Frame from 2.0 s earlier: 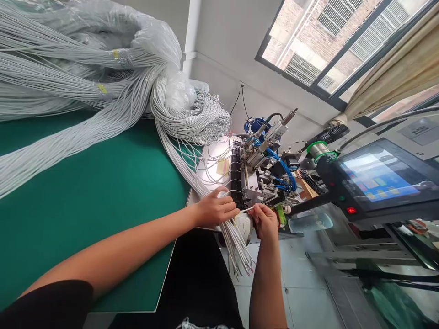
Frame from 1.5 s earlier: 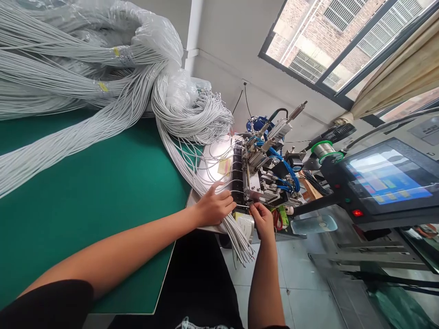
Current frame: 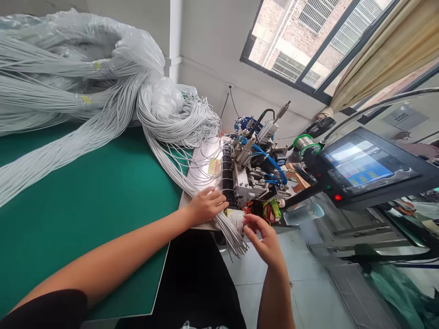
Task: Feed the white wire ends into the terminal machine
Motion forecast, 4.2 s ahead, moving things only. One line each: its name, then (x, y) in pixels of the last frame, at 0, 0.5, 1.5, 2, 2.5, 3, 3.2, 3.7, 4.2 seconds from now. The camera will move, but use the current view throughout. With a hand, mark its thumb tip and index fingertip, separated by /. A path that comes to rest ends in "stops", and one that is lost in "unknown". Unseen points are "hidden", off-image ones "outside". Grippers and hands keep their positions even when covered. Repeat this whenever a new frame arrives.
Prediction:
bundle of white wires: (228, 229) (219, 224) (228, 225) (229, 228) (228, 230) (230, 224) (230, 221) stops
single white wire: hidden hidden hidden (241, 218) (238, 208) (237, 205) (235, 204) stops
left hand: (219, 205)/(226, 204) (205, 216)/(210, 213) (214, 214)/(225, 209) (223, 217)/(231, 209) (226, 212)/(228, 208) (223, 206)/(224, 207) (220, 204)/(220, 207) (217, 206)/(225, 202) (215, 209)/(223, 202)
right hand: (246, 228)/(244, 218) (224, 237)/(222, 217) (241, 233)/(237, 231) (251, 220)/(249, 223) (251, 204)/(248, 205) (249, 202)/(245, 201) (246, 203)/(243, 203) (242, 202)/(242, 207) (241, 201)/(243, 208)

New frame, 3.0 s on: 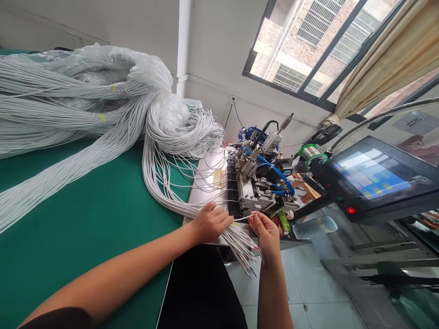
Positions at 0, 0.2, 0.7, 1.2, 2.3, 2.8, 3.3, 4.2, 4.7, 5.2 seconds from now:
bundle of white wires: (235, 239) (235, 236) (236, 233) (236, 233) (237, 237) (237, 240) (236, 239) (234, 248) stops
single white wire: (242, 218) (240, 217) (239, 214) (238, 214) (233, 202) hidden hidden hidden hidden hidden
single white wire: hidden hidden hidden hidden hidden hidden (247, 237) (254, 229) (249, 223) (250, 225)
left hand: (228, 220)/(229, 220) (225, 217)/(225, 220) (221, 218)/(230, 215) (220, 222)/(228, 215) (226, 221)/(232, 219) (230, 223)/(233, 222) (230, 222)/(233, 220) (229, 228)/(237, 226) (230, 231)/(230, 228) (228, 228)/(239, 226)
right hand: (254, 216)/(251, 213) (252, 217)/(249, 215) (247, 215)/(247, 220) (246, 214)/(249, 222) (254, 236)/(252, 236) (256, 249)/(251, 250) (253, 238)/(252, 244) (271, 229)/(267, 225) (266, 218)/(262, 215) (266, 219)/(261, 216)

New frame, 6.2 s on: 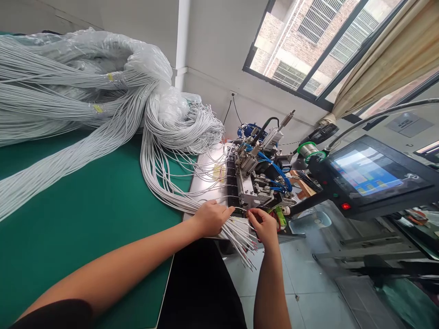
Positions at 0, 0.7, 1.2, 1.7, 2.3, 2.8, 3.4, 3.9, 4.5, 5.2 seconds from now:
single white wire: (241, 208) (237, 209) (233, 196) hidden hidden hidden hidden hidden hidden hidden
single white wire: hidden hidden hidden (245, 218) (247, 218) (245, 220) (241, 211) (239, 210) stops
left hand: (223, 221)/(233, 209) (220, 221)/(227, 212) (221, 219)/(230, 205) (221, 216)/(231, 207) (230, 216)/(234, 217) (229, 216)/(233, 219) (222, 219)/(231, 212) (221, 219)/(229, 212) stops
right hand: (249, 213)/(247, 214) (247, 209)/(248, 216) (259, 216)/(256, 221) (258, 224)/(256, 227) (261, 218)/(259, 220) (260, 215)/(257, 220) (247, 212)/(246, 218) stops

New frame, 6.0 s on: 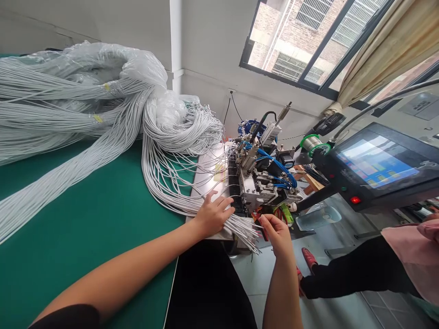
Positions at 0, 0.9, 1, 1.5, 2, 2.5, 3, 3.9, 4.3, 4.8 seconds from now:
bundle of white wires: (238, 228) (239, 238) (239, 239) (239, 240) (238, 240) (238, 234) stops
single white wire: (250, 224) (250, 222) (250, 222) (248, 219) (247, 218) (244, 216) (243, 210) (240, 209) (234, 197) hidden
left hand: (223, 215)/(233, 210) (230, 219)/(235, 219) (231, 220)/(235, 218) (236, 223)/(236, 219) (234, 222)/(233, 219) (229, 216)/(230, 218) (224, 214)/(231, 211) (222, 219)/(228, 211) (225, 214)/(236, 205) (229, 213)/(236, 210)
right hand: (262, 218)/(259, 221) (262, 219)/(260, 218) (262, 218)/(259, 217) (260, 217)/(258, 217) (258, 217)/(256, 216) (260, 214)/(254, 213) (252, 210)/(251, 214) (251, 209)/(253, 217) (255, 223)/(253, 227) (255, 216)/(255, 224)

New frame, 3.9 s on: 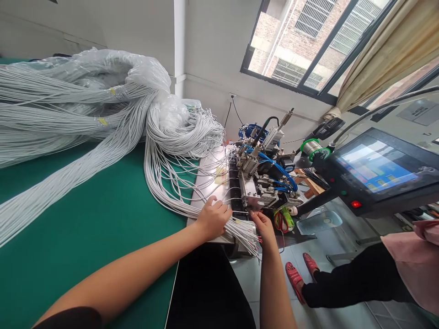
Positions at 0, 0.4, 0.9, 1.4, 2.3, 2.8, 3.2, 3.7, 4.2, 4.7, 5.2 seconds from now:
single white wire: (241, 212) (235, 199) hidden hidden hidden hidden hidden hidden hidden hidden hidden
single white wire: hidden hidden (246, 220) (245, 220) (246, 216) (244, 212) (241, 211) (240, 211) (240, 209) hidden hidden
left hand: (223, 222)/(229, 213) (226, 217)/(237, 208) (230, 215)/(237, 213) (231, 217)/(235, 215) (229, 214)/(233, 217) (225, 216)/(234, 213) (222, 218)/(231, 211) (222, 217)/(232, 211) (224, 220)/(233, 211) (225, 215)/(234, 214) (230, 215)/(237, 209)
right hand: (252, 212)/(253, 220) (256, 225)/(254, 230) (256, 219)/(256, 227) (255, 219)/(254, 224) (261, 214)/(259, 217) (253, 213)/(253, 219) (250, 212)/(253, 220) (250, 212)/(254, 219) (255, 217)/(254, 225) (257, 231)/(254, 234) (255, 223)/(253, 225)

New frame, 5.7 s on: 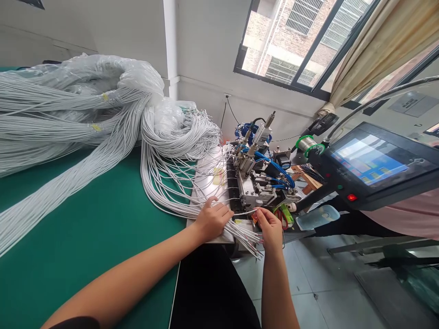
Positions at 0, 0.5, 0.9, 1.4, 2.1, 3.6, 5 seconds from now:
single white wire: (244, 213) (244, 214) (244, 214) (243, 216) (244, 211) (236, 198) hidden
left hand: (223, 215)/(231, 215) (223, 215)/(231, 215) (222, 216)/(231, 215) (220, 216)/(231, 214) (221, 219)/(234, 212) (223, 218)/(232, 211) (234, 223)/(238, 221)
right hand: (257, 210)/(254, 209) (257, 212)/(254, 210) (257, 213)/(253, 211) (257, 213)/(252, 214) (250, 211)/(251, 217) (259, 215)/(257, 224) (256, 230)/(256, 233)

